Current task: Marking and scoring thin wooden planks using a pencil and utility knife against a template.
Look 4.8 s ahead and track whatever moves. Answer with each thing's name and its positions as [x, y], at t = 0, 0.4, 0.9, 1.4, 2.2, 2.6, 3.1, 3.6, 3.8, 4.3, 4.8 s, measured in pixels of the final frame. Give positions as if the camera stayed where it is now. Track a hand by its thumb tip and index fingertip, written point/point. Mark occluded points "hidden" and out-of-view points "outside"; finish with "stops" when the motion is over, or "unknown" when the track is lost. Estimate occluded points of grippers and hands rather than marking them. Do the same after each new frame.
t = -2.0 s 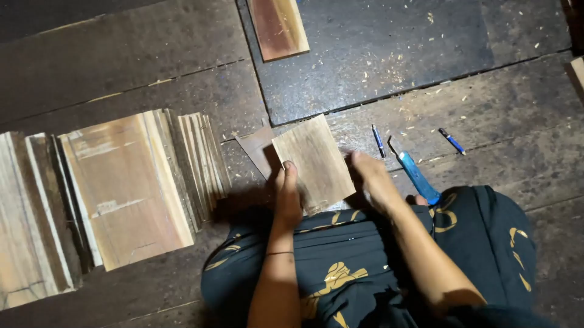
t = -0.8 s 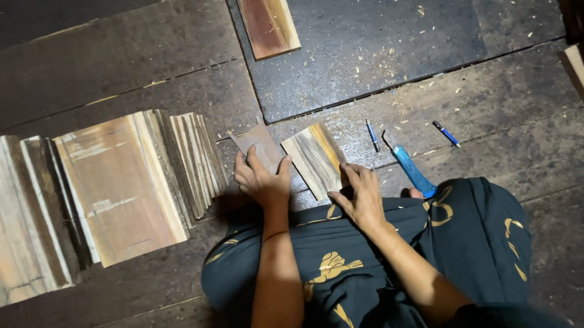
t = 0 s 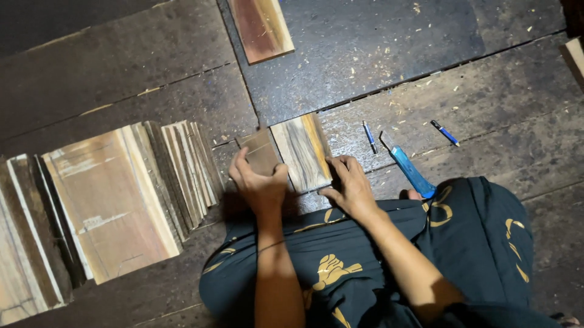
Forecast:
small wooden plank with grey and yellow grain: [302, 152] [312, 146] [307, 150] [315, 149] [302, 166] [305, 169] [309, 175] [313, 175] [313, 174] [320, 179] [327, 176]
thin brown template: [260, 152] [289, 146] [253, 149] [251, 150] [251, 158] stops
left hand: [277, 172]/[248, 148] [305, 166]/[279, 140] [273, 164]/[241, 147] [269, 164]/[238, 148] [263, 154]/[279, 136] [274, 158]/[287, 134] [281, 160]/[279, 132] [285, 155]/[282, 131] [290, 152]/[283, 130] [281, 155]/[300, 151] [315, 172]/[309, 153]
right hand: [320, 194]/[326, 159] [339, 169]/[345, 149] [310, 189]/[317, 163] [348, 165]/[344, 157] [293, 213]/[293, 200] [291, 225]/[290, 209] [334, 190]/[342, 169] [337, 185]/[333, 173] [334, 192]/[333, 173] [346, 178]/[341, 168] [346, 168]/[344, 166]

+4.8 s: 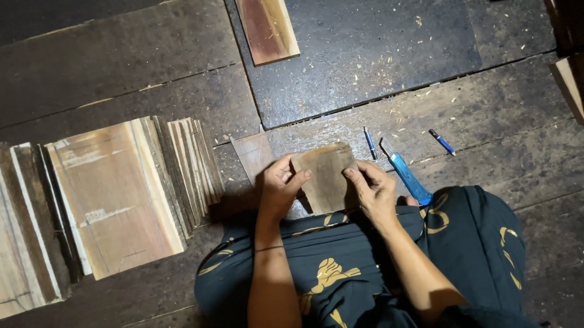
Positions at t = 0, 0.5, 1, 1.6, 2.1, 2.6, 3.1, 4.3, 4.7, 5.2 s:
small wooden plank with grey and yellow grain: [327, 178] [319, 186] [321, 143] [319, 151] [307, 163] [306, 150] [301, 154] stops
thin brown template: [254, 155] [254, 155] [254, 155] [254, 155] [250, 152] [283, 150] [296, 158] stops
left hand: [315, 173]/[309, 154] [302, 157]/[304, 153] [308, 159]/[285, 140] [287, 159]/[277, 142] [274, 165]/[248, 145] [300, 166]/[274, 140] [291, 166]/[277, 150] [293, 172]/[280, 153] [285, 172]/[281, 153] [291, 174]/[283, 154]
right hand: [346, 170]/[344, 168] [346, 171]/[346, 164] [347, 172]/[354, 169] [337, 175]/[346, 164] [307, 201]/[310, 182] [305, 189]/[315, 165] [311, 191]/[317, 172] [314, 186]/[319, 169] stops

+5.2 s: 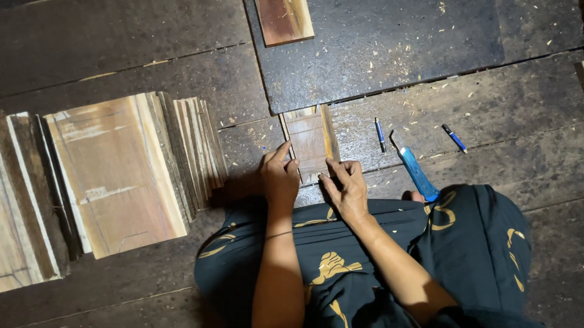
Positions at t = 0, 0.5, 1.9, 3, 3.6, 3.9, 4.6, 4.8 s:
blue mechanical pencil: [381, 134] [381, 134] [351, 132] [326, 159] [327, 169] [321, 105] [328, 159] [331, 175]
left hand: [298, 163]/[291, 142] [301, 164]/[291, 143] [317, 170]/[311, 141] stops
right hand: [321, 178]/[327, 160] [321, 177]/[326, 161] [358, 143]/[358, 142] [332, 171]/[334, 174] [334, 178]/[335, 178] [326, 118]/[330, 119] [327, 120]/[330, 124] [338, 187]/[342, 188]

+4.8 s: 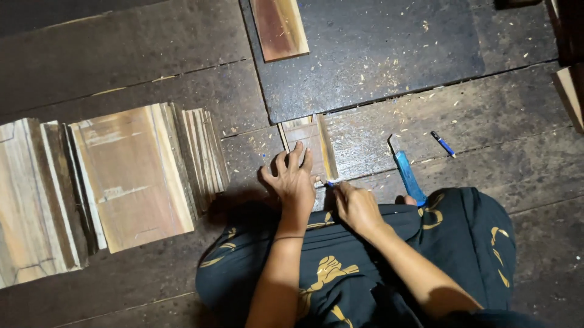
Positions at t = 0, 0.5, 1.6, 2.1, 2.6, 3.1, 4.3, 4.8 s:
blue mechanical pencil: [331, 184] [334, 204] [294, 149] hidden hidden hidden [372, 155] [312, 128]
left hand: [318, 179]/[310, 152] [314, 177]/[310, 152] [309, 152]/[306, 75] [313, 145]/[305, 70] [311, 146]/[307, 69] [307, 143]/[309, 69] [309, 150]/[310, 144] [323, 183]/[314, 153]
right hand: [338, 195]/[342, 197] [341, 209]/[343, 210] [296, 167]/[298, 161] [281, 157]/[289, 158] [288, 178]/[292, 171] [282, 175]/[284, 171] [379, 161]/[377, 161] [322, 132]/[316, 129]

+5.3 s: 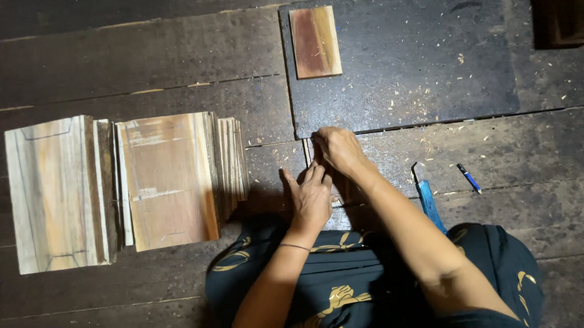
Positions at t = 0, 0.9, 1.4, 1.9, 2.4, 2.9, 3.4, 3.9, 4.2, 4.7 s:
blue mechanical pencil: hidden hidden [374, 162] [336, 208] [334, 207] [332, 207] [330, 206] [330, 206] [337, 182] [349, 142]
left hand: [336, 198]/[329, 180] [334, 198]/[329, 171] [335, 195]/[335, 171] [328, 192]/[334, 171] [328, 192]/[334, 170] stops
right hand: [321, 141]/[320, 142] [338, 143]/[336, 143] [366, 169]/[367, 165] [338, 216]/[338, 208] [329, 234]/[329, 224] [338, 216]/[338, 202] [332, 223]/[334, 219] [332, 214]/[332, 209] [343, 218]/[345, 208] [350, 147]/[352, 150]

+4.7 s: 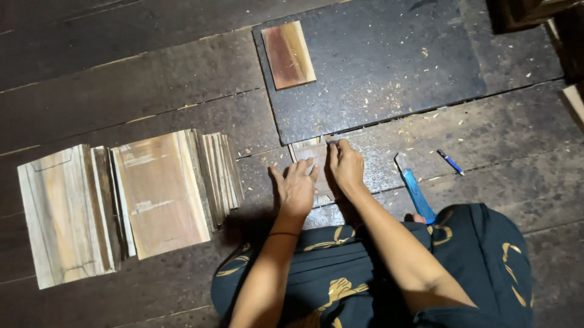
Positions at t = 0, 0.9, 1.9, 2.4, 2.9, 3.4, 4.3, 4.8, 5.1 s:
small wooden plank with grey and yellow grain: [318, 169] [318, 169] [318, 169] [318, 169] [323, 174] [356, 232] [415, 298] [449, 263] outside
thin brown template: [315, 162] [315, 162] [315, 162] [373, 153] [379, 168] stops
blue mechanical pencil: [331, 143] [310, 200] hidden hidden hidden hidden hidden hidden hidden
left hand: [317, 189]/[319, 169] [314, 156]/[313, 151] [317, 158]/[325, 102] [307, 197]/[292, 179] [316, 189]/[304, 175] [342, 250]/[337, 226] [372, 298]/[370, 294] [378, 322]/[376, 310] [361, 323]/[389, 288]
right hand: [332, 148]/[335, 151] [317, 212]/[314, 206] [330, 223]/[329, 221] [358, 186]/[358, 167] [345, 185]/[344, 176] [386, 239]/[376, 230] [436, 305]/[426, 301] [457, 286]/[448, 280] outside

